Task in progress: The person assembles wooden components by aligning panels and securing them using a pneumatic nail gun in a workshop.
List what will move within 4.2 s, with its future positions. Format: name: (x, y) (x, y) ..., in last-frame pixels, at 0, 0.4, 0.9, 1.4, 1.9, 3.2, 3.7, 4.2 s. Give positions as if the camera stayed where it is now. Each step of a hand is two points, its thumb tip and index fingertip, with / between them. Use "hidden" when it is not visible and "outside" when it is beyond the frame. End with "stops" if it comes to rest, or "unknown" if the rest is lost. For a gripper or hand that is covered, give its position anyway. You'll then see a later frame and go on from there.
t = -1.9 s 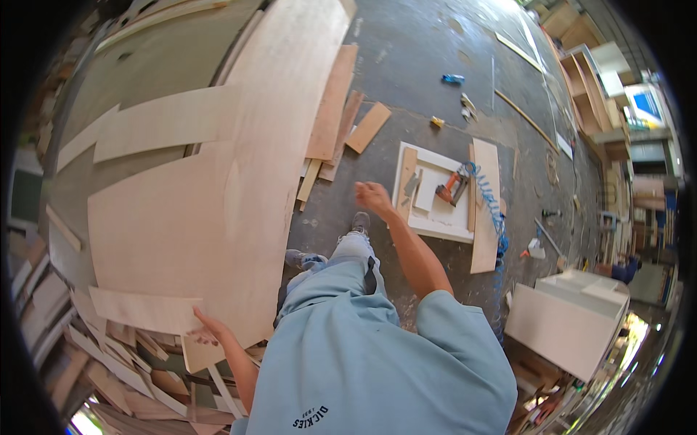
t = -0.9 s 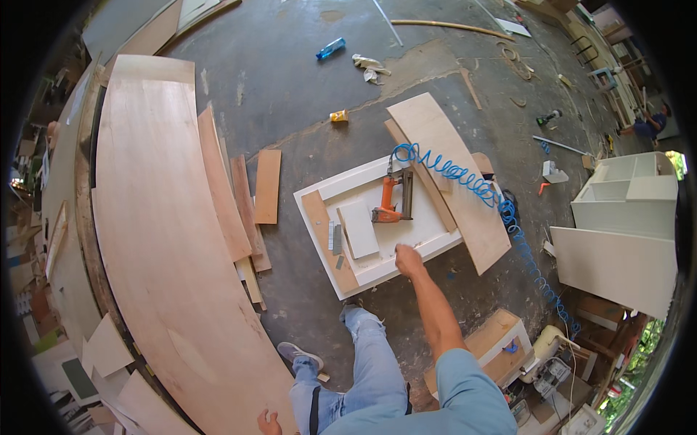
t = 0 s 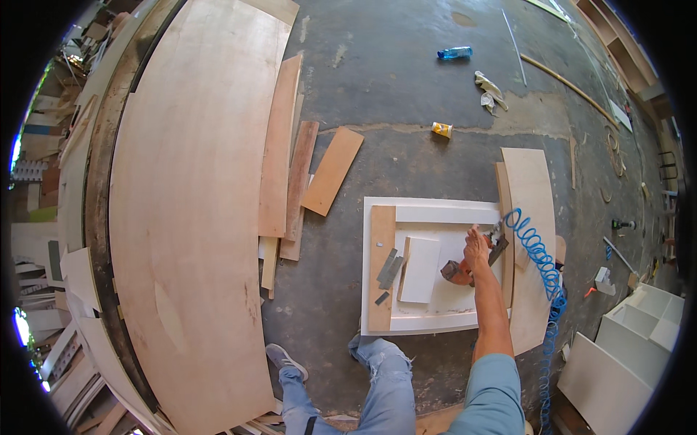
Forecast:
orange pneumatic nail gun: (470, 264) (472, 296) (444, 368) outside outside (75, 352) (69, 197) (79, 179)
blue coiled air hose: (541, 259) (541, 333) (535, 378) (521, 427) outside outside (229, 266) (182, 195)
left hand: outside outside (246, 408)/(240, 402) (221, 353)/(222, 354) (216, 279)/(221, 276) unknown
right hand: (470, 250)/(473, 245) (472, 311)/(477, 306) (444, 372)/(449, 372) outside outside (127, 379)/(142, 374) (96, 197)/(97, 183) (95, 179)/(96, 169)

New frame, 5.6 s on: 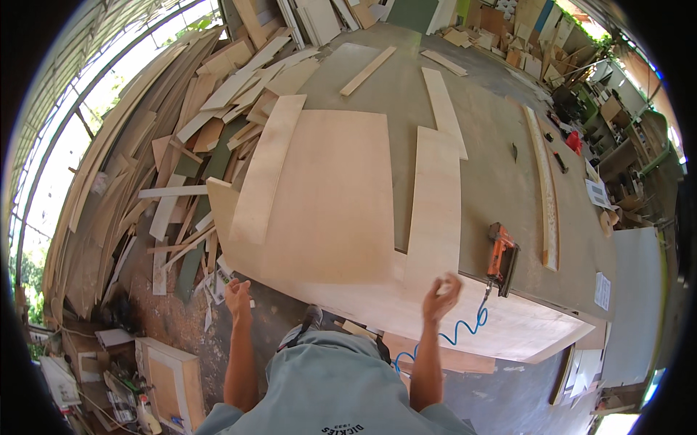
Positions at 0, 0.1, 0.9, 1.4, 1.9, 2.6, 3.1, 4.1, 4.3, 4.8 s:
wide plywood panel: (332, 196) (332, 196) (341, 197) (340, 197) (359, 177) (346, 179) stops
narrow plywood strip: (268, 166) (268, 166) (260, 158) (253, 185) (268, 185) (268, 184) (268, 186) hidden hidden hidden
left hand: (247, 282)/(237, 279) (245, 273)/(229, 269) (265, 235)/(246, 220) (260, 267)/(270, 255) (274, 262)/(285, 254) (275, 260)/(286, 251) (272, 261)/(285, 251) (269, 256)/(282, 260) (270, 257)/(284, 255) (270, 277)/(262, 260)
right hand: (439, 278)/(446, 276) (411, 283)/(412, 285) (367, 271)/(362, 265) (362, 278)/(363, 262) (373, 284)/(376, 266) (363, 274)/(368, 256) stops

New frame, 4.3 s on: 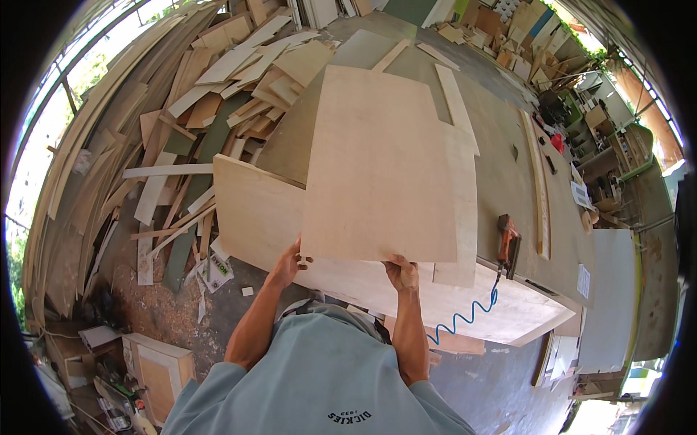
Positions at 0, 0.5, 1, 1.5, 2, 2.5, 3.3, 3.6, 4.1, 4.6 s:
left hand: (297, 241)/(308, 239) (308, 263)/(301, 244) (307, 261)/(304, 245) (304, 254)/(304, 240) (299, 252)/(301, 238) (299, 251)/(299, 237) (299, 252)/(300, 238) (300, 253)/(301, 239) (294, 210)/(310, 210) (320, 202)/(320, 191)
right hand: (391, 256)/(397, 237) (395, 256)/(399, 238) (394, 255)/(399, 239) (394, 251)/(398, 235) (391, 250)/(395, 236) (390, 250)/(394, 237) (388, 250)/(390, 236) (389, 251)/(391, 236) (385, 252)/(388, 235) (388, 253)/(386, 251)

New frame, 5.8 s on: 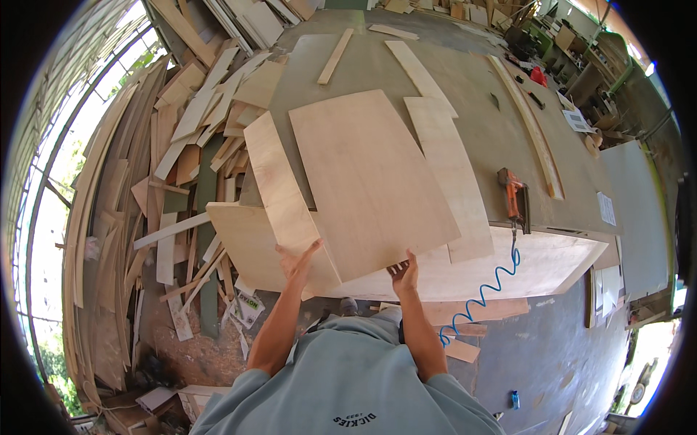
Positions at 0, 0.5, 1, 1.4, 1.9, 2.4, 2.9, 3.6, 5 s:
wide plywood panel: (368, 183) (368, 181) (362, 181) (365, 177) (354, 178) (357, 179) (355, 178) (346, 178) (345, 175)
narrow plywood strip: (279, 187) (279, 204) (282, 197) (295, 196) (306, 193) (309, 191) (307, 188) (302, 189) (302, 184)
left hand: (318, 243)/(276, 246) (302, 239)/(274, 249) (303, 238)/(287, 244) (305, 232)/(304, 242) (319, 230)/(326, 239) (323, 229)/(330, 239) (325, 229)/(321, 231) (319, 232)/(317, 229) (317, 223)/(318, 221)
right hand: (408, 251)/(396, 250) (358, 281)/(354, 288) (362, 264)/(349, 269) (379, 256)/(370, 260) (368, 258)/(376, 267) (366, 262)/(371, 268) (350, 273)/(352, 279) (343, 276)/(344, 276) (340, 276)/(340, 270)

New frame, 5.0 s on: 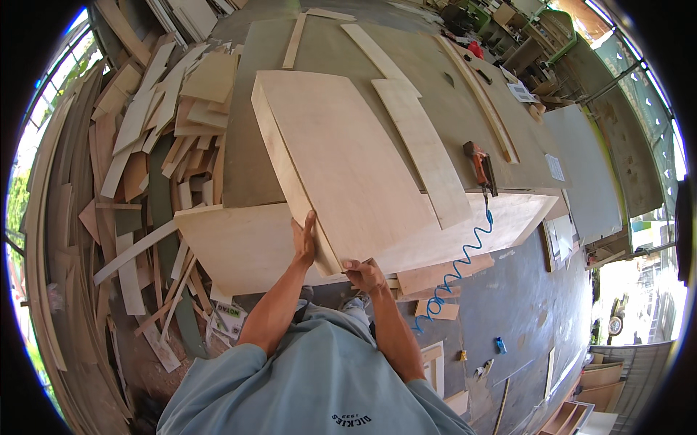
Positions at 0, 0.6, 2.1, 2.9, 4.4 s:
left hand: (312, 213)/(304, 211) (307, 212)/(307, 217) (309, 206)/(303, 210) (313, 205)/(288, 206) (323, 200)/(287, 192)
right hand: (348, 262)/(345, 256) (344, 264)/(341, 250) (345, 254)/(340, 244) (346, 255)/(340, 242) (375, 293)/(370, 297)

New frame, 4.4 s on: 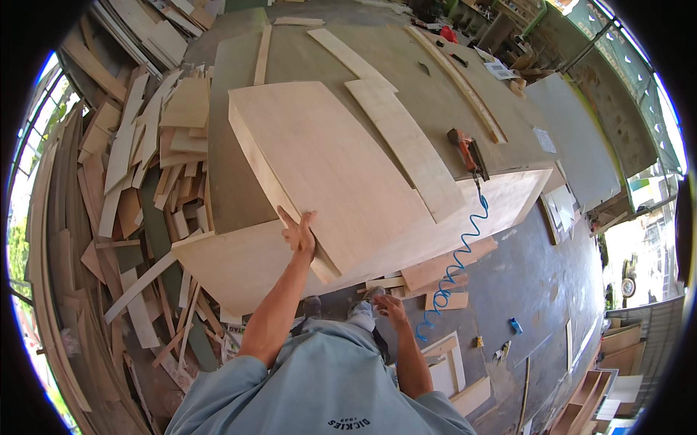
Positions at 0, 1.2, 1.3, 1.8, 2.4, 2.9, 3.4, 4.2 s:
right hand: (379, 296)/(375, 301) (389, 320)/(388, 323) (389, 319)/(388, 323) (388, 317)/(388, 319) (388, 316)/(387, 319) (389, 305)/(389, 307) (388, 291)/(386, 294) (387, 279)/(385, 280)

